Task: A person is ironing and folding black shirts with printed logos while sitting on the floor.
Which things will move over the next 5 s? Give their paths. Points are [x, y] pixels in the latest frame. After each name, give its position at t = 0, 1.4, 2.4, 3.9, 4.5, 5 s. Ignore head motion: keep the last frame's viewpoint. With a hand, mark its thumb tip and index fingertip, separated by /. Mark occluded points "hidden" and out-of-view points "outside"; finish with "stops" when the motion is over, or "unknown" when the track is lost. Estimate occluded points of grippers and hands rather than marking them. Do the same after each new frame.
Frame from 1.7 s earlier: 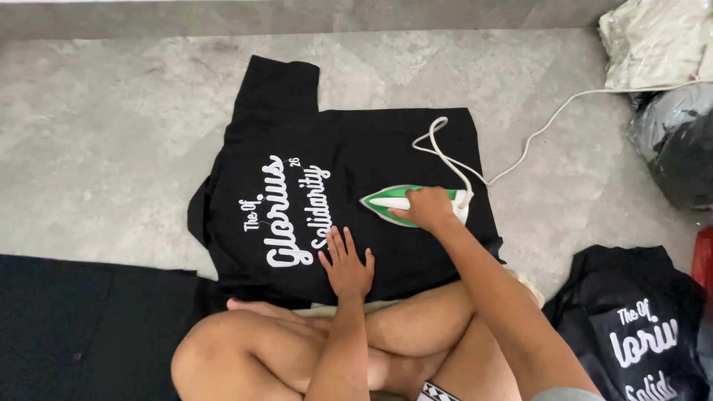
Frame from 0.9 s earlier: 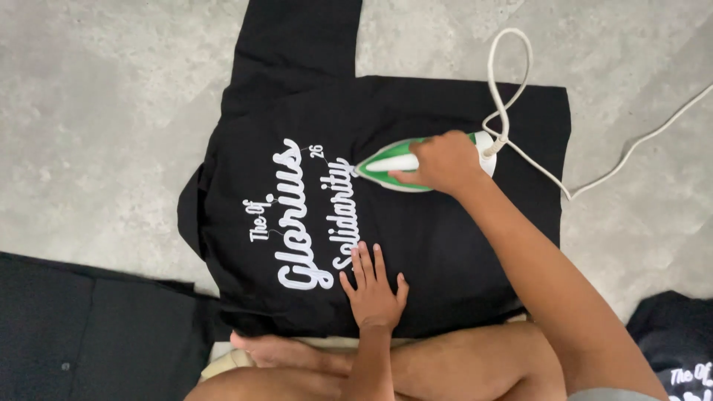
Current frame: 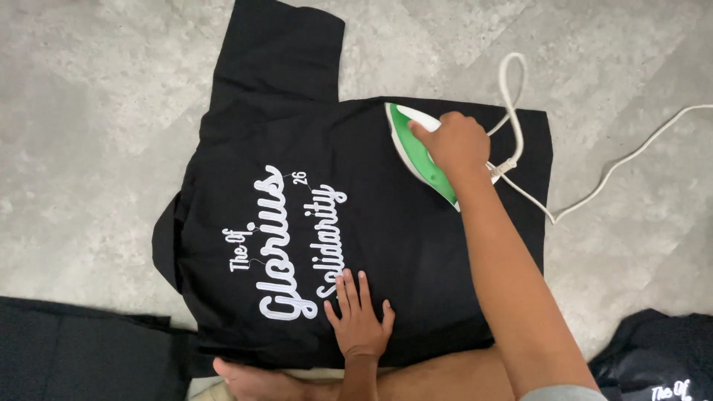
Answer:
green and white iron: [437, 151] [520, 167] [494, 161] [250, 157] [295, 158] [411, 154]
right hand: [412, 124]/[444, 146] [491, 170]/[522, 161] [464, 173]/[503, 163] [221, 178]/[256, 154] [254, 161]/[301, 150] [385, 128]/[426, 144]

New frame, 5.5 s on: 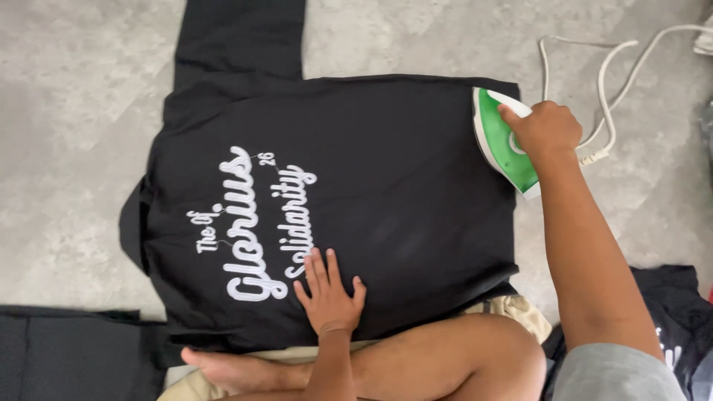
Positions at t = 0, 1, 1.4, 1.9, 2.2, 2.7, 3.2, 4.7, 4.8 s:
green and white iron: [517, 140] [411, 106] [438, 111] [481, 116] [463, 108] [471, 116] [438, 105] [548, 132] [568, 140]
right hand: [501, 107]/[532, 130] [365, 103]/[404, 98] [403, 91]/[435, 99] [444, 107]/[475, 109] [420, 115]/[444, 110] [431, 123]/[452, 111] [396, 109]/[418, 100] [516, 113]/[544, 117] [543, 129]/[564, 142]

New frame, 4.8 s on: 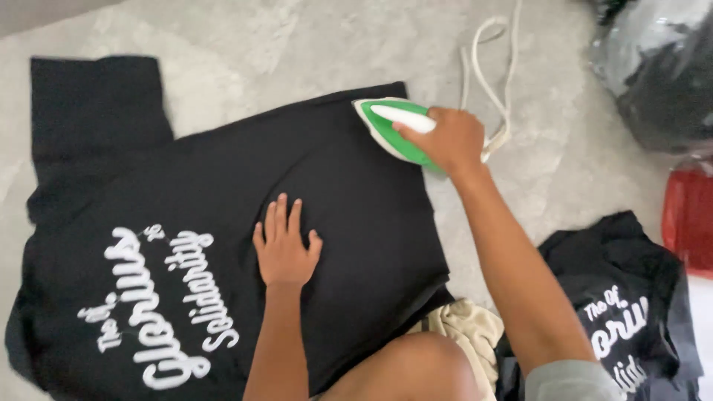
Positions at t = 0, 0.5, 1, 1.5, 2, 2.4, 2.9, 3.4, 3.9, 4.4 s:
green and white iron: [413, 133] [503, 209] [502, 231] [503, 239] stops
black shirt with white lettering: [234, 262] [234, 262] [234, 262] [234, 262] [259, 244] [249, 261] [225, 310] [249, 340] [251, 314] [268, 347]
left hand: [313, 233]/[297, 202] [311, 232]/[296, 202] [450, 271]/[445, 242] [118, 358]/[84, 348] outside outside/[155, 391] outside outside outside outside
right hand: [394, 126]/[430, 130] [530, 213]/[500, 233] [522, 248]/[495, 244] [413, 362]/[414, 354] [272, 388]/[267, 373] outside/[253, 396] [371, 386]/[342, 395] outside [426, 367]/[413, 358] outside

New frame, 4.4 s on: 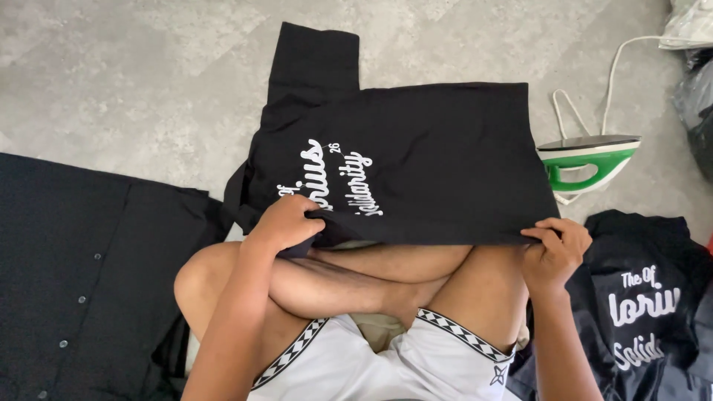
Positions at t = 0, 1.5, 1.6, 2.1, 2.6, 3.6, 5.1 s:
green and white iron: [586, 165] [586, 165] [586, 165] [586, 165] [589, 155] [326, 68] [319, 55]
left hand: [315, 224]/[301, 229] [434, 204]/[426, 200] [468, 202]/[463, 194] [560, 199]/[540, 181] [494, 152]/[491, 147] [326, 156]/[303, 141] [323, 157]/[300, 141]
right hand: [553, 236]/[524, 231] [518, 211]/[510, 216] [530, 201]/[523, 201] [568, 183]/[600, 184] [595, 164]/[608, 161] [304, 61]/[320, 54] [292, 52]/[319, 45]

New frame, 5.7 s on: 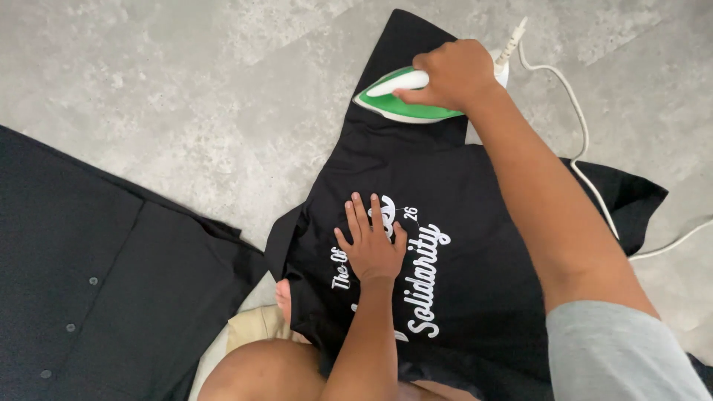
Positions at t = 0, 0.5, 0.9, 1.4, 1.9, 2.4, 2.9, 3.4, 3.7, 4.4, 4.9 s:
green and white iron: [429, 94] [429, 98] [438, 127] [436, 112] [430, 90] [425, 73] [437, 90] [449, 58] [486, 70] outside [657, 354]
left hand: [396, 225]/[373, 196] [397, 225]/[374, 197] [394, 224]/[373, 194] [393, 223]/[371, 195] [395, 224]/[371, 196] [394, 223]/[375, 193] [396, 223]/[376, 192] [396, 223]/[376, 192] [398, 225]/[377, 194] [520, 282]/[519, 253] outside/[640, 378]
right hand: [396, 94]/[431, 81] [398, 96]/[435, 86] [409, 113]/[440, 104] [405, 118]/[444, 101] [392, 92]/[433, 83] [388, 64]/[422, 58] [407, 95]/[431, 74] [424, 18]/[456, 35] [480, 55]/[512, 71] outside [646, 369]/[648, 375]

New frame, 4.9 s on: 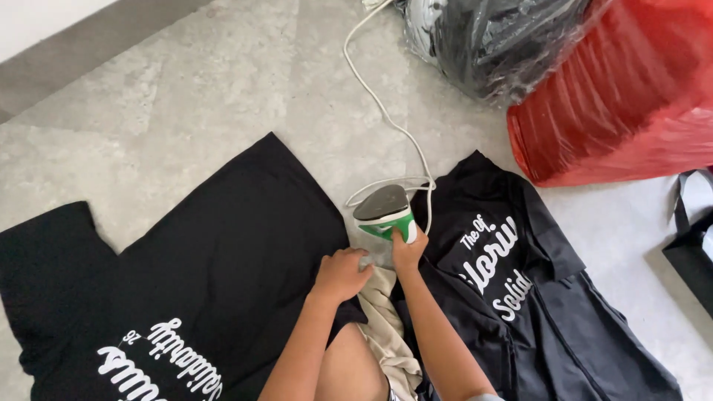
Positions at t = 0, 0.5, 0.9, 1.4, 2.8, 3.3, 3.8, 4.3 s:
black shirt with white lettering: [184, 301] [184, 301] [208, 317] [188, 317] [179, 312] [162, 242] [156, 242] [150, 248]
left hand: [373, 264]/[368, 255] [362, 270]/[363, 256] outside outside outside outside outside outside
right hand: [396, 231]/[398, 234] [397, 224]/[398, 225] [343, 335]/[359, 301] [294, 346]/[278, 339] [156, 255]/[173, 247] [162, 354]/[165, 344] [135, 391]/[140, 386] outside/[126, 374]

